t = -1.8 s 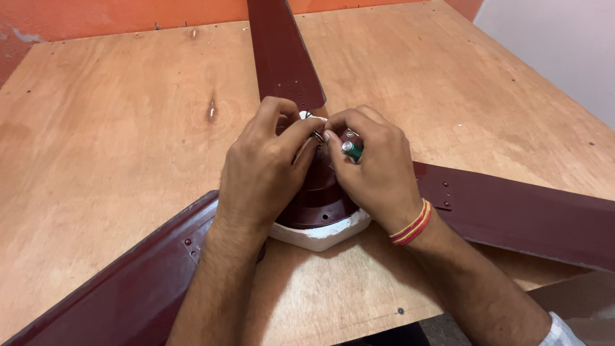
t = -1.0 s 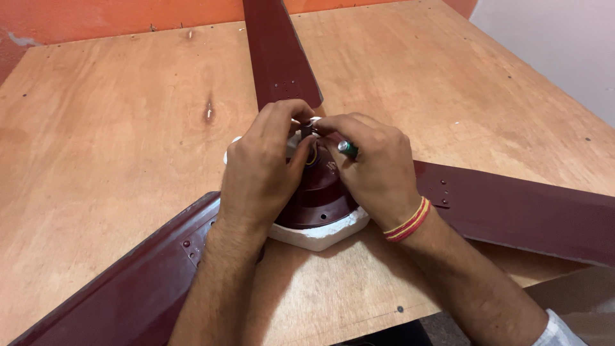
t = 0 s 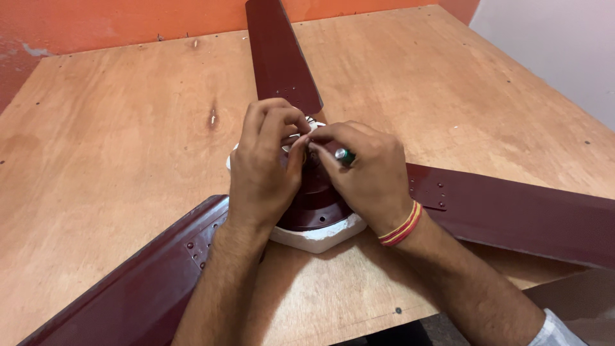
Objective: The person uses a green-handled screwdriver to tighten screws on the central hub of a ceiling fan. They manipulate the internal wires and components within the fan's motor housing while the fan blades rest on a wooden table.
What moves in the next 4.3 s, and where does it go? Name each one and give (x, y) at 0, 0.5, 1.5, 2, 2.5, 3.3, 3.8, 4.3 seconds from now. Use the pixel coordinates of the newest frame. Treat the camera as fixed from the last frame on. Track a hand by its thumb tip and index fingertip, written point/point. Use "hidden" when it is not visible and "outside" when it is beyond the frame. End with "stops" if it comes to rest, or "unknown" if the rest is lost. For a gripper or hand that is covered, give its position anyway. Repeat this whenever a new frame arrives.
left hand: (307, 134)/(300, 117) (313, 142)/(311, 126) (314, 139)/(311, 130) (314, 137)/(311, 126) (306, 137)/(312, 128) (305, 139)/(310, 126) (311, 138)/(313, 128) (306, 141)/(316, 128)
right hand: (315, 148)/(316, 130) (333, 140)/(325, 126) (332, 146)/(326, 131) (321, 138)/(325, 131) (323, 139)/(324, 136) (325, 148)/(324, 137) stops

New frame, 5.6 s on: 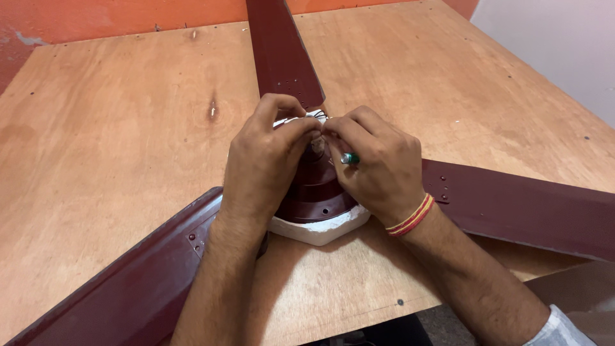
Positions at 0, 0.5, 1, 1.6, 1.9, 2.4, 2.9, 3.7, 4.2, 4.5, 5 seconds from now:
green-handled screwdriver: (351, 159) (357, 147) (352, 157) (353, 145) (355, 148) (350, 158) (349, 149) (356, 149) (355, 148) (351, 155) (355, 152)
right hand: (325, 139)/(326, 128) (328, 141)/(328, 136) (329, 137)/(327, 128) (331, 139)/(331, 131) (331, 139)/(331, 125) (331, 139)/(328, 131) (342, 141)/(329, 121) (330, 136)/(333, 126) (329, 133)/(333, 128) (327, 142)/(327, 131) (322, 144)/(324, 128)

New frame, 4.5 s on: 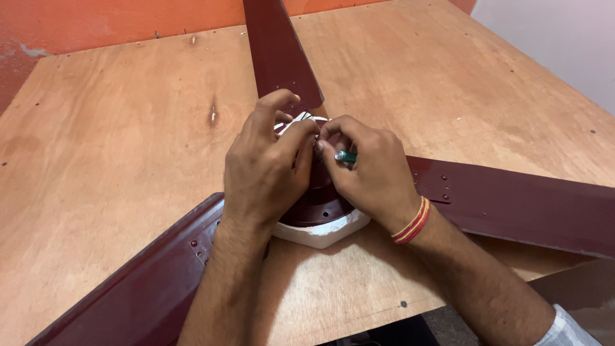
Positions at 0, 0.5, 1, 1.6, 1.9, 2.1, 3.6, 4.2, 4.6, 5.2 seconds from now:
green-handled screwdriver: (347, 158) (351, 155) (353, 151) (352, 151) (352, 150) (351, 150) (347, 154) (347, 141) stops
right hand: (322, 145)/(322, 134) (317, 148)/(319, 131) (323, 145)/(323, 124) (325, 141)/(321, 128) (326, 146)/(321, 131) (325, 146)/(321, 131) (318, 145)/(318, 130) (320, 134)/(324, 129) stops

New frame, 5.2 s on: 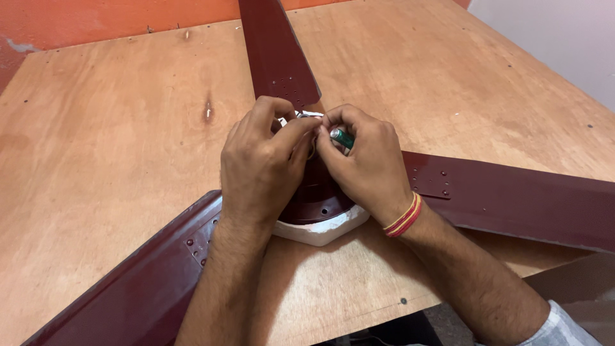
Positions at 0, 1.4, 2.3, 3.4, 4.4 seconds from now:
green-handled screwdriver: (342, 138) (346, 147) (339, 152) (343, 151) (341, 157)
left hand: (313, 129)/(314, 120) (313, 130)/(301, 122) (310, 137)/(299, 131) (303, 136)/(303, 132) (309, 141)/(296, 136)
right hand: (319, 128)/(321, 126) (319, 136)/(319, 119) (309, 140)/(312, 123) (314, 150)/(322, 124) (315, 148)/(316, 123)

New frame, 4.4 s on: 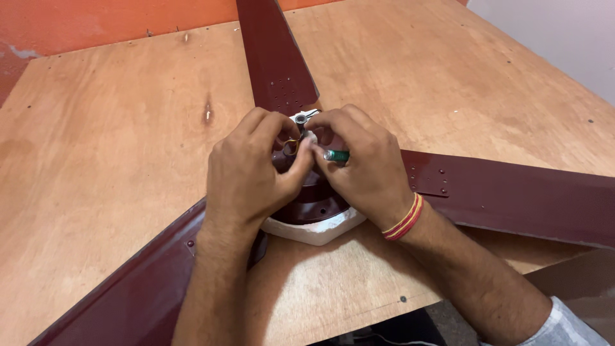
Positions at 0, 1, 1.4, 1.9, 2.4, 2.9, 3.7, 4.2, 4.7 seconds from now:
green-handled screwdriver: (336, 156) (330, 158) (341, 152) (338, 163) (335, 150) (362, 183) (350, 160) stops
fan wires with white capacitor and connector: (300, 141) (302, 126) (299, 138) (299, 142) (296, 142) hidden hidden hidden hidden
left hand: (305, 141)/(291, 135) (294, 128)/(294, 125) (308, 137)/(302, 113) (293, 136)/(295, 109) (305, 143)/(307, 118) (325, 167)/(327, 156) (324, 173)/(319, 164) (324, 177)/(317, 170) (322, 176)/(316, 170)
right hand: (311, 147)/(311, 123) (305, 138)/(309, 125) (318, 130)/(319, 124) (322, 143)/(315, 124) (313, 126)/(318, 126) (352, 183)/(337, 185) outside outside outside

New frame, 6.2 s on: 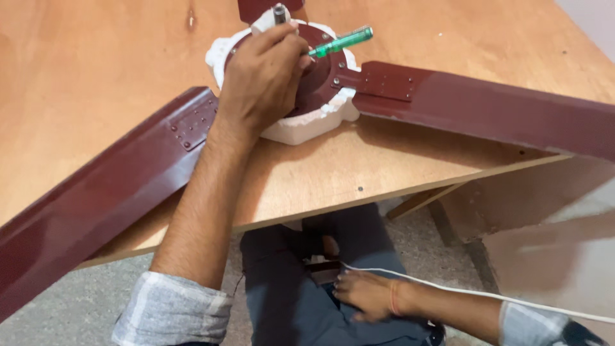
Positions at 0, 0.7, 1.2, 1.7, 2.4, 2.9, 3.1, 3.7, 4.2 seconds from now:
green-handled screwdriver: (334, 46) outside (332, 15) (347, 18) (328, 29) (321, 35) (315, 47) (326, 45) (335, 46)
left hand: (307, 59)/(302, 49) (297, 3)/outside (280, 22)/outside (286, 48)/(282, 16) (294, 55)/(288, 19) (291, 53)/(289, 19) (291, 52)/(289, 18) (292, 52)/(290, 17) (295, 57)/(290, 17)
right hand: (357, 321)/(335, 294) outside (334, 27)/(337, 3) (349, 24)/outside (329, 43)/(322, 16) (325, 54)/(318, 27) (324, 79)/(309, 51) (331, 66)/(326, 35) (336, 53)/(342, 41)

